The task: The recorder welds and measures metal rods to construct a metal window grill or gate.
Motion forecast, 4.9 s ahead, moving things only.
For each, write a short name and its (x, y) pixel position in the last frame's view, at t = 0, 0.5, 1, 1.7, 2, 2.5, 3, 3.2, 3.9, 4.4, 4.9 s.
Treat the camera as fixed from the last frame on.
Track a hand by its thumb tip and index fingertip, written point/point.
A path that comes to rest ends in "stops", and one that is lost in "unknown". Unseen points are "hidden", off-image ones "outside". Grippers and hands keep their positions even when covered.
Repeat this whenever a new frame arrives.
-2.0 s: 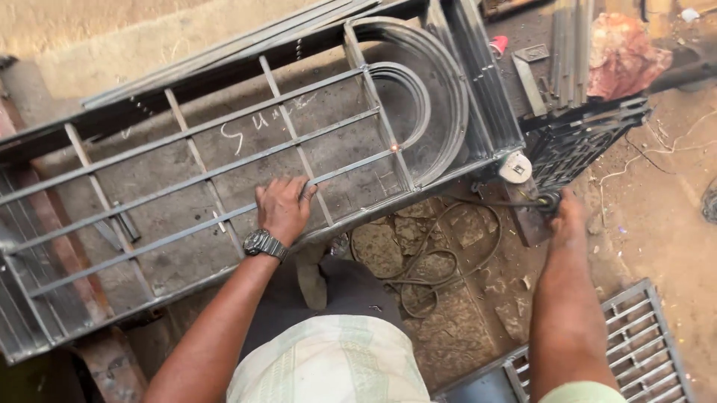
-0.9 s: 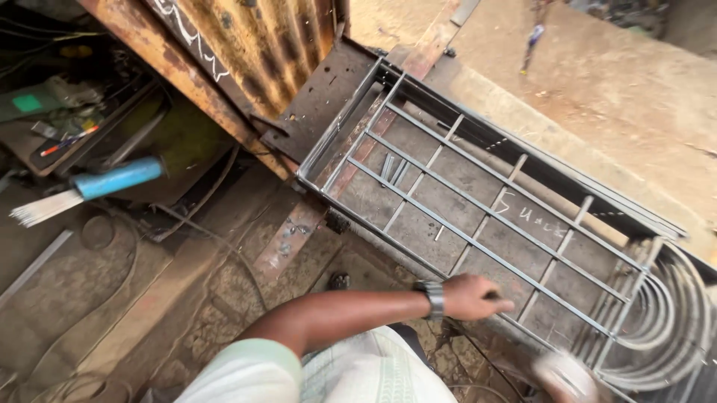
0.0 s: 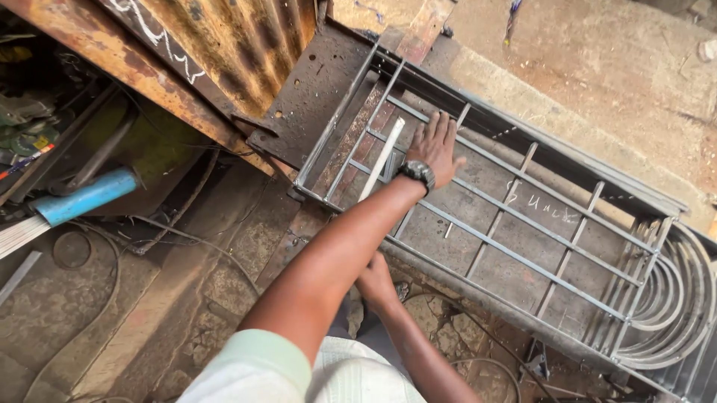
tape measure: (361, 255) (357, 247) (357, 246) (355, 249) (351, 261) (348, 274) (362, 294) (366, 301) (534, 323) (504, 322) (504, 322)
left hand: (462, 161)/(451, 119) (464, 154)/(454, 117) (463, 155)/(453, 118) (466, 155)/(451, 115) (456, 156)/(450, 118) (457, 147)/(446, 125) (458, 150)/(448, 114) (452, 149)/(436, 111) (428, 155)/(410, 122) (432, 139)/(405, 112) (438, 126)/(414, 97)
right hand: (343, 262)/(341, 250) (345, 245)/(348, 235) (341, 246)/(345, 233) (338, 259)/(344, 247) (327, 291)/(336, 272) (328, 297)/(335, 280) (338, 299)/(341, 280) (359, 298)/(365, 281) (522, 319)/(529, 320) (539, 296)/(550, 296) (598, 275)/(612, 265)

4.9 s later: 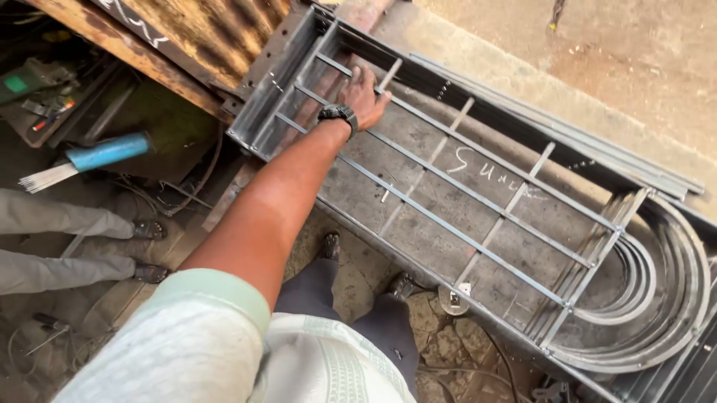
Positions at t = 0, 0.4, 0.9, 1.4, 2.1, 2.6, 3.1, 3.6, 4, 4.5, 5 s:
blue and black welding electrode holder: hidden hidden hidden (370, 117) (350, 111) (346, 111) (347, 112) (350, 115) (344, 114) stops
left hand: (387, 93)/(366, 66) (390, 95)/(385, 89) (391, 104)/(391, 108) (389, 112)/(389, 116) (391, 108)/(396, 91) (398, 116)/(399, 110) (383, 110)/(385, 102) (389, 118)/(389, 109) (387, 119)/(388, 109) (387, 119)/(388, 114) (390, 116)/(394, 106)
right hand: (601, 279)/(621, 269) (655, 331)/(689, 312) (662, 343)/(697, 307) (328, 176)/(386, 141) (322, 162)/(376, 109) (321, 164)/(364, 118) (319, 164)/(371, 108) (324, 165)/(370, 118) (320, 165)/(367, 114) (319, 163)/(370, 114) (317, 161)/(367, 107)

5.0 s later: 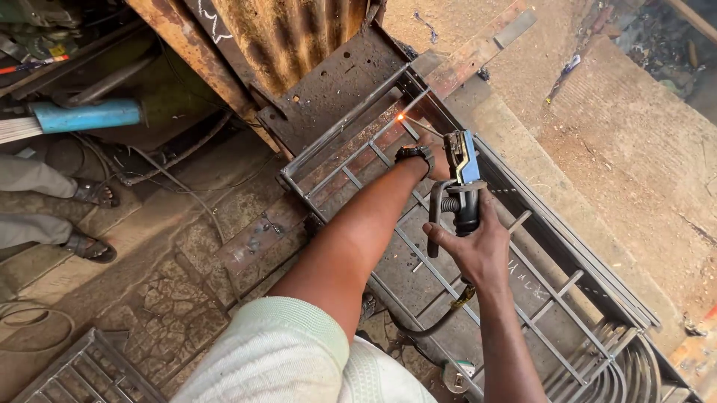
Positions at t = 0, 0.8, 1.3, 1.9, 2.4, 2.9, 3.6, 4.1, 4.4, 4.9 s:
blue and black welding electrode holder: (463, 185) (458, 186) (457, 188) (460, 184) (456, 190) (495, 200) (509, 371) (505, 342) (499, 332) (499, 330)
left hand: (462, 176)/(461, 163) (462, 175)/(460, 159) (455, 177)/(451, 167) (466, 177)/(466, 158) (451, 178)/(450, 169) (457, 180)/(444, 172) (456, 167)/(447, 150) (475, 202)/(458, 137) stops
right hand: (427, 230)/(482, 187) (422, 233)/(473, 190) (422, 233)/(466, 199) (423, 230)/(480, 189) (418, 235)/(466, 193) (448, 235)/(493, 209) (469, 376)/(495, 360) (462, 352)/(499, 337) (456, 341)/(496, 329) (457, 340)/(493, 328)

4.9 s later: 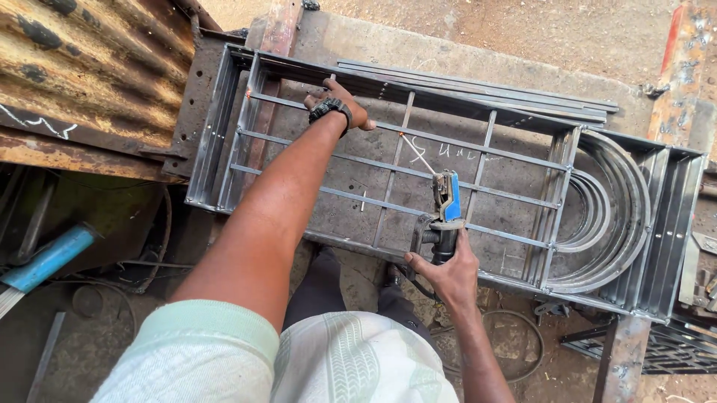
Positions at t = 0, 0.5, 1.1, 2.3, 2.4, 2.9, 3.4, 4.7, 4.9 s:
tape measure: (461, 286) (461, 286) (461, 286) (461, 320) (464, 303) (352, 299) (282, 303) (278, 272) (278, 274)
blue and black welding electrode holder: (446, 224) (466, 259) outside hidden hidden hidden hidden hidden hidden
left hand: (373, 128)/(324, 79) (367, 113)/(321, 76) (371, 134)/(322, 94) (463, 326)/(468, 303) (475, 318)/(464, 284) (334, 279)/(331, 274) (338, 212)/(327, 196) (340, 192)/(323, 169) (344, 188)/(326, 168)
right hand: (409, 257)/(446, 225) (485, 248)/(456, 249) outside/(702, 399) unknown

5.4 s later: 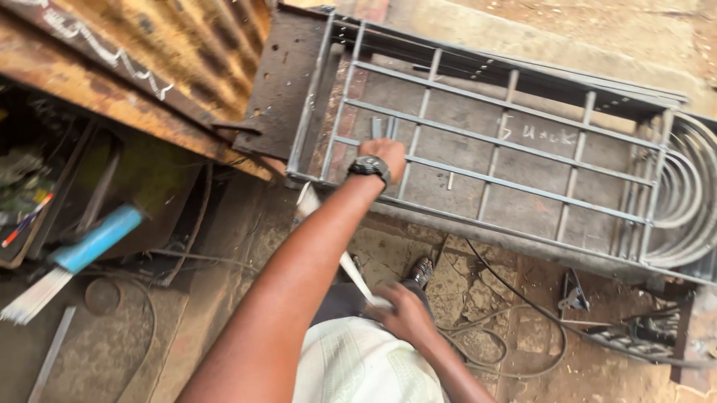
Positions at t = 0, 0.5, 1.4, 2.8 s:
tape measure: (380, 305) (410, 316) (391, 294) (551, 311)
left hand: (392, 158)/(393, 159) (381, 145)/(381, 148) (395, 154)/(378, 152) (402, 158)/(390, 151)
right hand: (374, 309)/(374, 290) (402, 308)/(406, 295) (386, 282)/(386, 274) (553, 313)/(568, 304)

